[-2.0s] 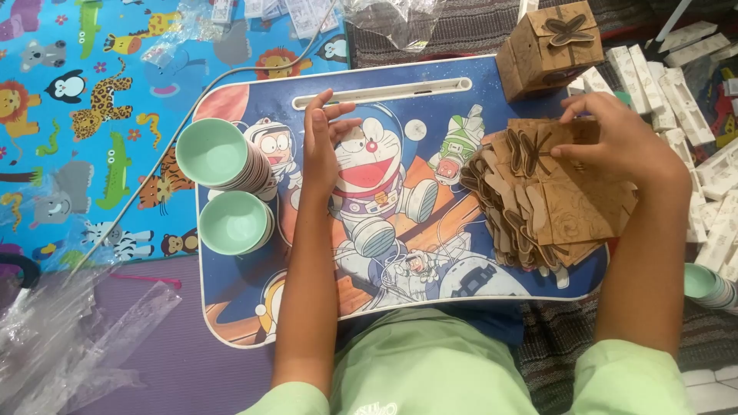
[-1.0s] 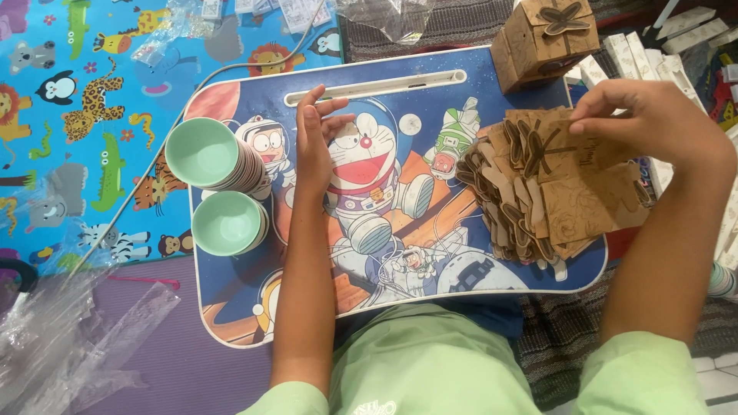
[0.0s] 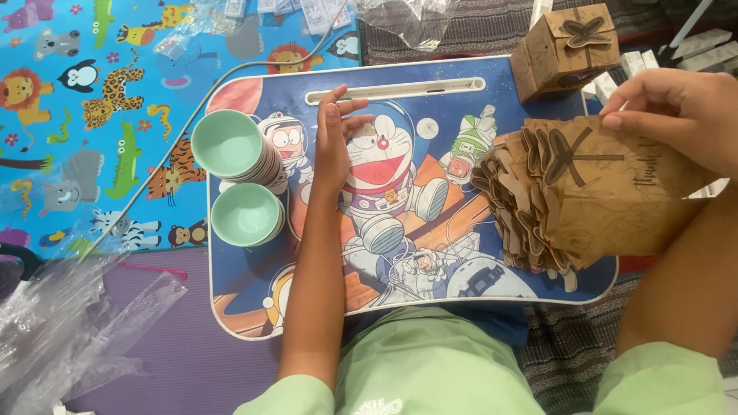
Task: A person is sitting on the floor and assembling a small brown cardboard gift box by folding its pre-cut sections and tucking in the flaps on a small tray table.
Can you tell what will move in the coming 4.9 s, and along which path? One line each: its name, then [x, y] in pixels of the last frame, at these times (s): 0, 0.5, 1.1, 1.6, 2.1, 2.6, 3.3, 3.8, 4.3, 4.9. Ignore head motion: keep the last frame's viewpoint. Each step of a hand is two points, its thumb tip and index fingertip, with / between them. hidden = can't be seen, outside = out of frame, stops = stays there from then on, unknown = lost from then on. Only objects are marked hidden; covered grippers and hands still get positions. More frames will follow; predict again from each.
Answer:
brown cardboard gift box: [620, 187] [518, 159] [388, 128] [419, 117] [403, 111] [403, 108] stops
left hand: [328, 107]/[347, 89] [328, 106]/[349, 90] [334, 108]/[351, 92] [343, 96]/[376, 98] [350, 106]/[358, 104] [351, 104]/[357, 95] [361, 110]/[341, 77] [372, 112]/[343, 74] stops
right hand: [606, 120]/[606, 120] [528, 78]/[523, 80] [447, 90]/[450, 67] [479, 100]/[484, 83] [465, 102]/[465, 83] [447, 107]/[447, 86] [450, 106]/[449, 86] [447, 108]/[446, 88] stops

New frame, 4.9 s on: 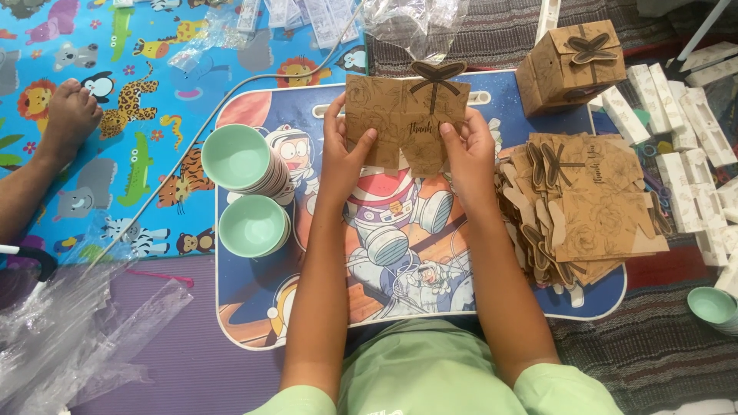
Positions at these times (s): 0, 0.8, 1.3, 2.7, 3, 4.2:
brown cardboard gift box: [406, 122] [407, 123] [391, 106] [379, 98] [379, 98] [388, 108]
left hand: [374, 131]/[344, 91] [362, 128]/[349, 104] [347, 122]/[338, 109] [340, 121]/[328, 107] [338, 120]/[328, 106] [347, 125]/[339, 111]
right hand: [444, 126]/[444, 106] [449, 126]/[451, 102] [447, 123]/[453, 101] [444, 128]/[443, 108] [437, 127]/[440, 108] [420, 123]/[433, 109]

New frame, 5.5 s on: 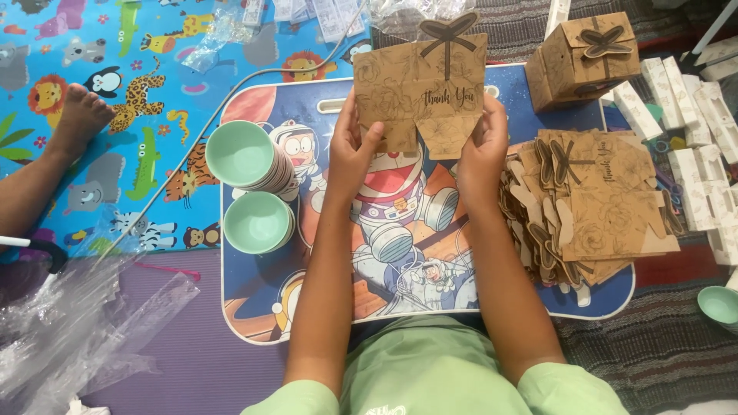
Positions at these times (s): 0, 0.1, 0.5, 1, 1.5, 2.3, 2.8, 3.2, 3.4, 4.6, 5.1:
brown cardboard gift box: [420, 95] [420, 93] [417, 95] [413, 99] [412, 99] [412, 99] [410, 100] [405, 99] stops
left hand: [380, 125]/[354, 87] [382, 124]/[354, 87] [382, 122]/[356, 86] [385, 121]/[353, 84] [390, 125]/[354, 85] [418, 149]/[354, 77] [384, 129]/[348, 80] [383, 128]/[350, 81] [380, 125]/[347, 80] stops
right hand: [468, 120]/[470, 91] [469, 121]/[484, 78] [454, 119]/[482, 77] [456, 118]/[475, 76] [450, 120]/[473, 77] [454, 123]/[475, 77] [448, 126]/[471, 77] [436, 133]/[455, 81] [436, 137]/[451, 81] [431, 140]/[444, 91] [431, 140]/[444, 91]

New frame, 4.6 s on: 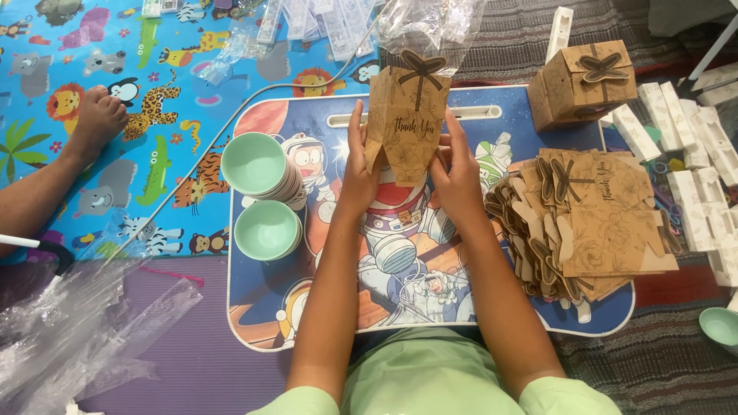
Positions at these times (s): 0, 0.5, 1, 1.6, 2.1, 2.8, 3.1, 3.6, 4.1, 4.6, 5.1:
brown cardboard gift box: [408, 121] [407, 121] [408, 121] [407, 120] [402, 115] [399, 116] [398, 116] [402, 116] [406, 114] [421, 112] [430, 112]
left hand: [386, 141]/[360, 99] [383, 140]/[359, 98] [383, 139]/[360, 98] [384, 139]/[361, 99] [376, 141]/[367, 102] [376, 148]/[373, 102] [380, 148]/[374, 103] [380, 145]/[377, 104] [383, 144]/[381, 108] [379, 138]/[390, 115] [395, 143]/[391, 114]
right hand: [435, 157]/[448, 111] [435, 158]/[448, 112] [435, 157]/[448, 111] [435, 157]/[448, 110] [433, 151]/[458, 106] [432, 147]/[462, 105] [432, 145]/[464, 104] [438, 143]/[461, 109] [449, 136]/[453, 133] [457, 137]/[461, 138] [464, 134]/[470, 134]

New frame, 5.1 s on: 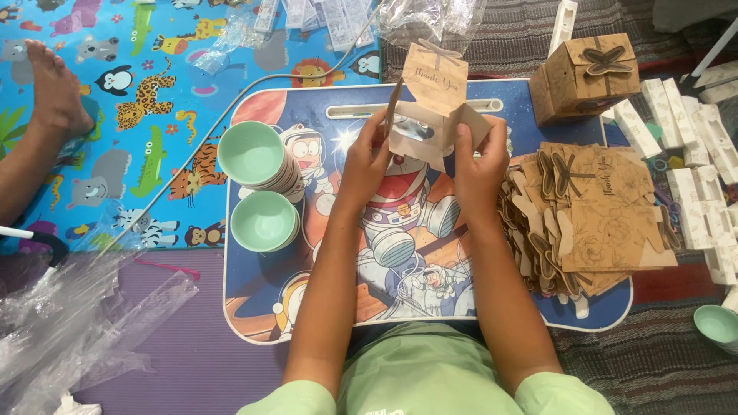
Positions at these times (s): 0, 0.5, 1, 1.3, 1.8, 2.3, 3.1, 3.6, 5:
brown cardboard gift box: [431, 104] [444, 113] [435, 127] [422, 124] [350, 101] [369, 108] [411, 119] [413, 119] [411, 105]
left hand: [396, 136]/[392, 106] [407, 152]/[391, 102] [421, 153]/[402, 106] [417, 146]/[383, 104] [386, 135]/[325, 116] [398, 138]/[327, 103] [420, 149]/[375, 105] [426, 154]/[378, 105] [404, 150]/[398, 117]
right hand: [465, 127]/[472, 127] [488, 124]/[492, 120] [475, 124]/[478, 124] [485, 123]/[482, 114] [429, 144]/[446, 115] [404, 160]/[433, 108] [447, 147]/[437, 116] [440, 147]/[431, 116] [446, 135]/[430, 125]

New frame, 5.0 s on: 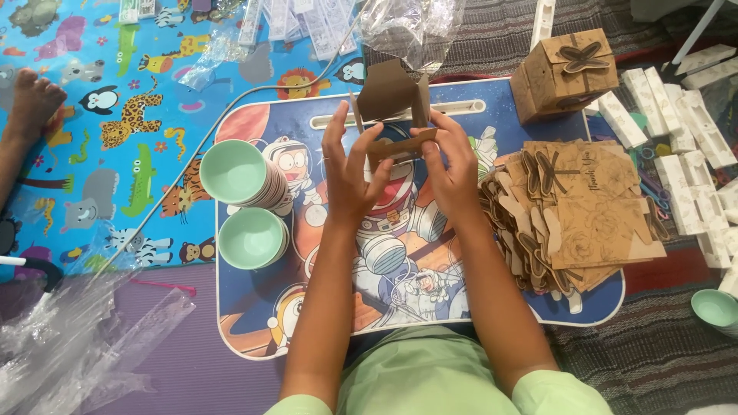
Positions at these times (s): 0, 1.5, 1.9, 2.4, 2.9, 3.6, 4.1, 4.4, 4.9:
left hand: [388, 157]/[380, 125] [372, 143]/[366, 133] [373, 142]/[366, 134] [375, 142]/[368, 135] [375, 142]/[369, 136] [378, 142]/[368, 134] stops
right hand: [428, 141]/[412, 132] [430, 137]/[426, 126] [430, 138]/[430, 133] [425, 137]/[433, 139] [433, 134]/[434, 140] [427, 133]/[436, 140] stops

